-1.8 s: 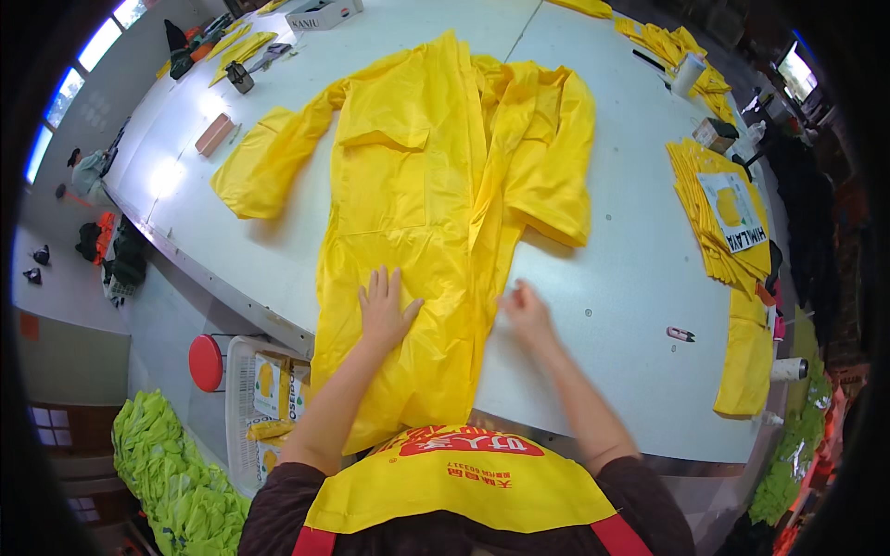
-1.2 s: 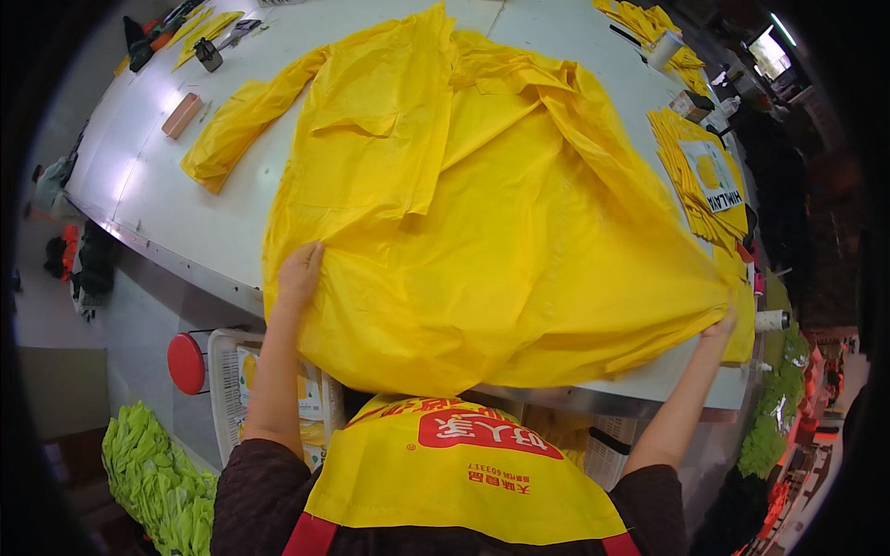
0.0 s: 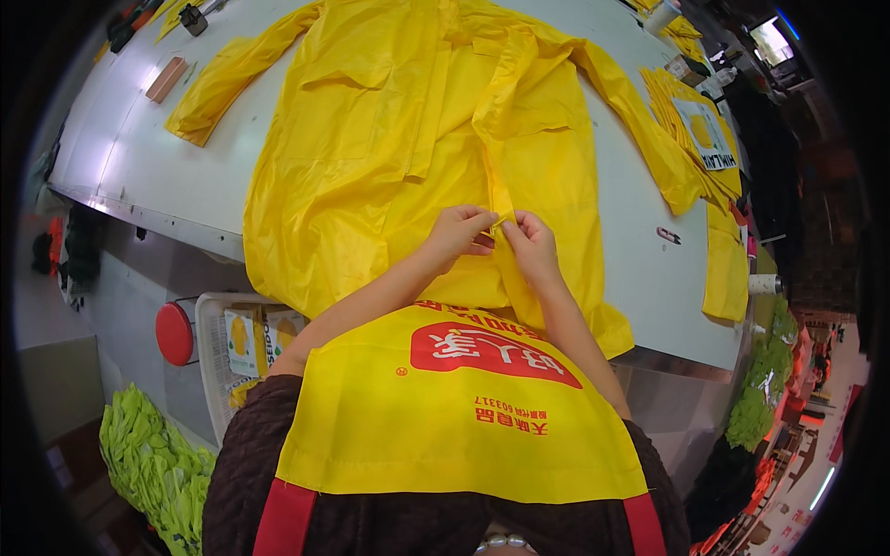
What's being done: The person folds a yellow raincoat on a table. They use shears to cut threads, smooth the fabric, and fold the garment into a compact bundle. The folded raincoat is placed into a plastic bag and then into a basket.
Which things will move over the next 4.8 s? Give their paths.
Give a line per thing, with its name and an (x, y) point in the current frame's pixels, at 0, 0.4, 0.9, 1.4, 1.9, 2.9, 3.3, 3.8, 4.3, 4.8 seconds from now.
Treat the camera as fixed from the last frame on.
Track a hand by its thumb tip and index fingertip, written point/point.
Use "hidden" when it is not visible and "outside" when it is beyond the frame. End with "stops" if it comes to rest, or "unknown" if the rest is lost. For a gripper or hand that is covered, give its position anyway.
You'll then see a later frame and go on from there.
yellow raincoat: (438, 160) (438, 160) (419, 156) (418, 156) (418, 151) (446, 150) stops
left hand: (493, 214)/(493, 221) (492, 218)/(488, 231) (509, 213)/(505, 224) (397, 184)/(409, 189) (396, 170)/(400, 176) (471, 211)/(481, 218) (470, 214)/(472, 217) (470, 211)/(476, 212) (471, 221)/(479, 231) (462, 223)/(464, 229)
right hand: (505, 224)/(501, 219) (508, 232)/(507, 221) (519, 222)/(510, 226) (496, 223)/(489, 229) (494, 202)/(483, 203) (481, 219)/(479, 216) (494, 227)/(496, 218) (494, 233)/(490, 226) (493, 227)/(489, 224) (486, 235)/(491, 230)

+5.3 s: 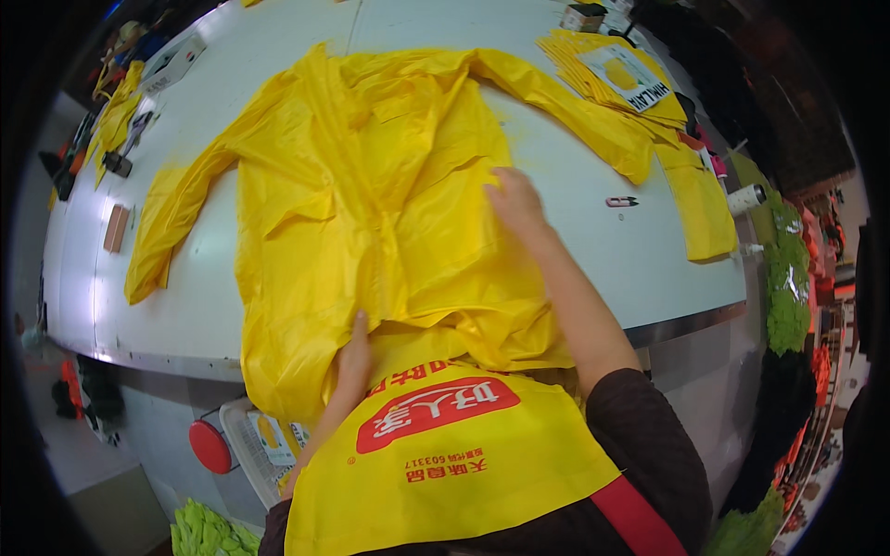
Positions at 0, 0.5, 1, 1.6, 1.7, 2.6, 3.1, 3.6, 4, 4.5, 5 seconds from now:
yellow raincoat: (382, 222) (373, 216) (306, 211) (375, 228) (379, 227) (370, 220) (360, 236) (407, 223) (400, 239) (347, 247) (374, 232)
left hand: (369, 318)/(369, 321) (387, 319)/(388, 322) (241, 279)/(217, 274) (243, 274)/(245, 272) (243, 278)/(244, 275) (482, 281)/(494, 271) (237, 282)/(226, 298) (237, 269)/(240, 274) (264, 272)/(256, 282) (253, 275)/(260, 265) (246, 282)/(251, 267)
right hand: (488, 188)/(495, 176) (620, 177)/(638, 157) (607, 288)/(608, 289) (556, 225)/(560, 225) (522, 193)/(527, 195) (522, 141)/(510, 151) (498, 132)/(503, 129) (647, 142)/(649, 140) (552, 151)/(552, 130) (374, 266)/(376, 258) (314, 248)/(325, 248)

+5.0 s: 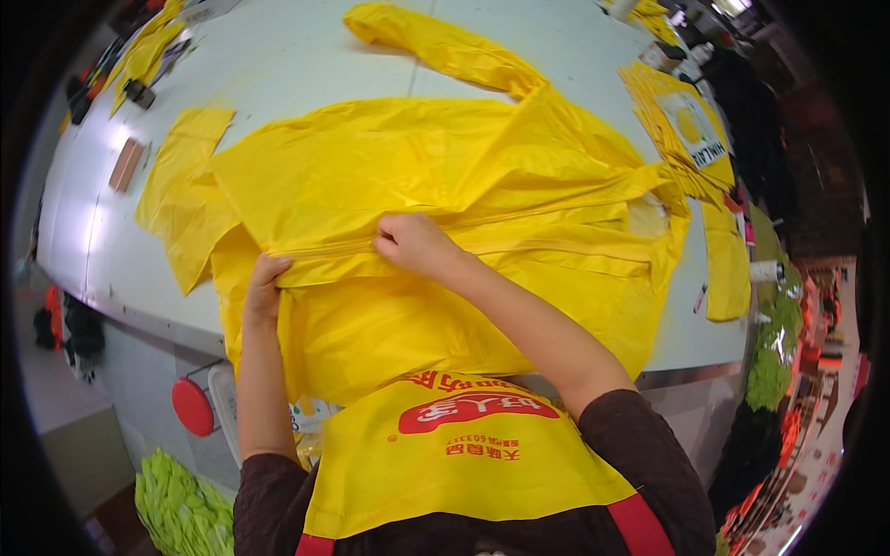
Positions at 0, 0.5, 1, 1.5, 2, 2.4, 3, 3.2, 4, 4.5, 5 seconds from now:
yellow raincoat: (445, 236) (460, 229) (460, 232) (466, 218) (458, 226) (423, 238) (405, 234) (397, 234) (390, 234) (382, 234) (391, 239)
left hand: (286, 261)/(293, 244) (273, 244)/(272, 236) (512, 203)/(506, 184) (534, 210)/(528, 208) (533, 209)/(523, 201) (541, 212)/(527, 196) (394, 236)/(386, 232) (353, 238)/(349, 233) (359, 235)/(353, 229) (367, 233)/(360, 227) (284, 179)/(290, 194)
right hand: (378, 241)/(388, 241) (634, 214)/(637, 217) (620, 207)/(616, 203) (605, 202)/(607, 199) (611, 204)/(616, 206) (611, 204)/(618, 204) (451, 216)/(449, 212) (449, 220)/(449, 216) (462, 219)/(464, 215) (462, 213)/(472, 216) (466, 207)/(469, 203)

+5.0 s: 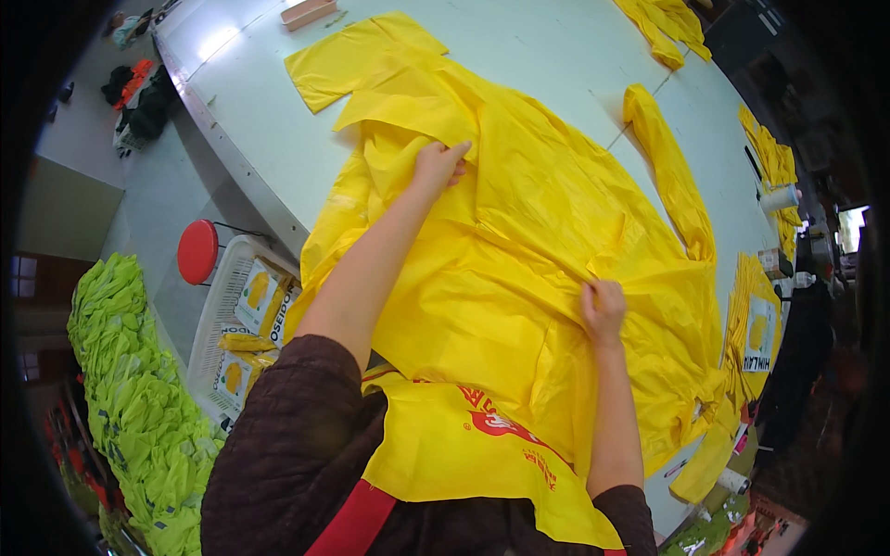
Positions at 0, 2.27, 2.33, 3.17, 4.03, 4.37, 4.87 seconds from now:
yellow raincoat: (515, 264) (554, 274) (567, 278) (597, 326) (411, 347) (393, 389) (607, 209)
left hand: (464, 145)/(457, 159) (466, 200)/(458, 199) (469, 199)/(461, 199) (609, 402)/(622, 396) (126, 303)/(121, 293) unknown
right hand: (586, 285)/(590, 284) (565, 310)/(578, 294) (606, 342)/(621, 329) (631, 441)/(652, 420) outside/(411, 510) (528, 498)/(457, 445) (670, 453)/(665, 413)

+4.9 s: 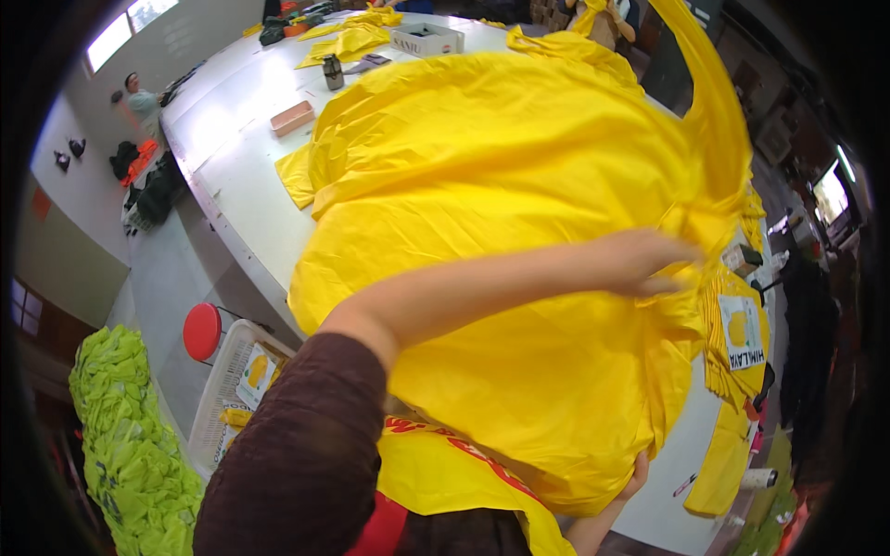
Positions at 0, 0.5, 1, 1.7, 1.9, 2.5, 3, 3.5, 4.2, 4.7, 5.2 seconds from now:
yellow raincoat: (508, 243) (512, 277) (532, 246) (494, 301) (495, 295) (491, 280) (498, 232) (513, 274) (514, 289) (483, 287) (460, 311)
left hand: (679, 273)/(688, 253) (326, 303)/(318, 271) (312, 155)/(312, 148) (358, 191)/(357, 194) (383, 161)/(376, 162) (382, 130)/(372, 134) (333, 14)/(316, 3) (467, 123)/(463, 114) (431, 221)/(426, 194) (302, 245)/(286, 234) (259, 288)/(248, 280)
right hand: (645, 452)/(631, 416) (591, 490)/(594, 479) (698, 509)/(689, 500) (673, 384)/(678, 381) (663, 311)/(665, 295) (683, 289)/(684, 289) (709, 286)/(709, 288) (673, 275)/(679, 270) (636, 359)/(654, 350) (619, 411)/(641, 399) (557, 505)/(593, 480)

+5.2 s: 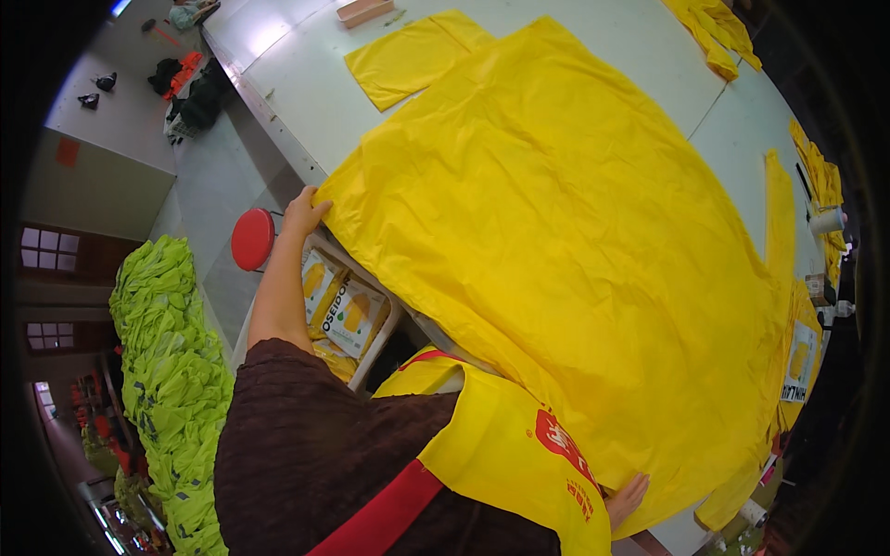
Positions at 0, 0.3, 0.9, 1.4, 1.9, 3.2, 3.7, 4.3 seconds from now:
yellow raincoat: (570, 264) (571, 265) (662, 285) (588, 253) (593, 236) (636, 191) (574, 235) (602, 293)
left hand: (328, 203)/(314, 192) (337, 196)/(325, 188) outside (350, 145)/(355, 144) (504, 141)/(511, 113) (447, 66)/(437, 67) (302, 171)/(331, 168) (331, 146)/(316, 148)
right hand: (604, 486)/(644, 473) (621, 494)/(653, 480) (660, 501)/(681, 486) (630, 484)/(648, 464) (567, 312)/(609, 247) (782, 230)/(782, 213) (431, 285)/(431, 230) (612, 400)/(644, 395)

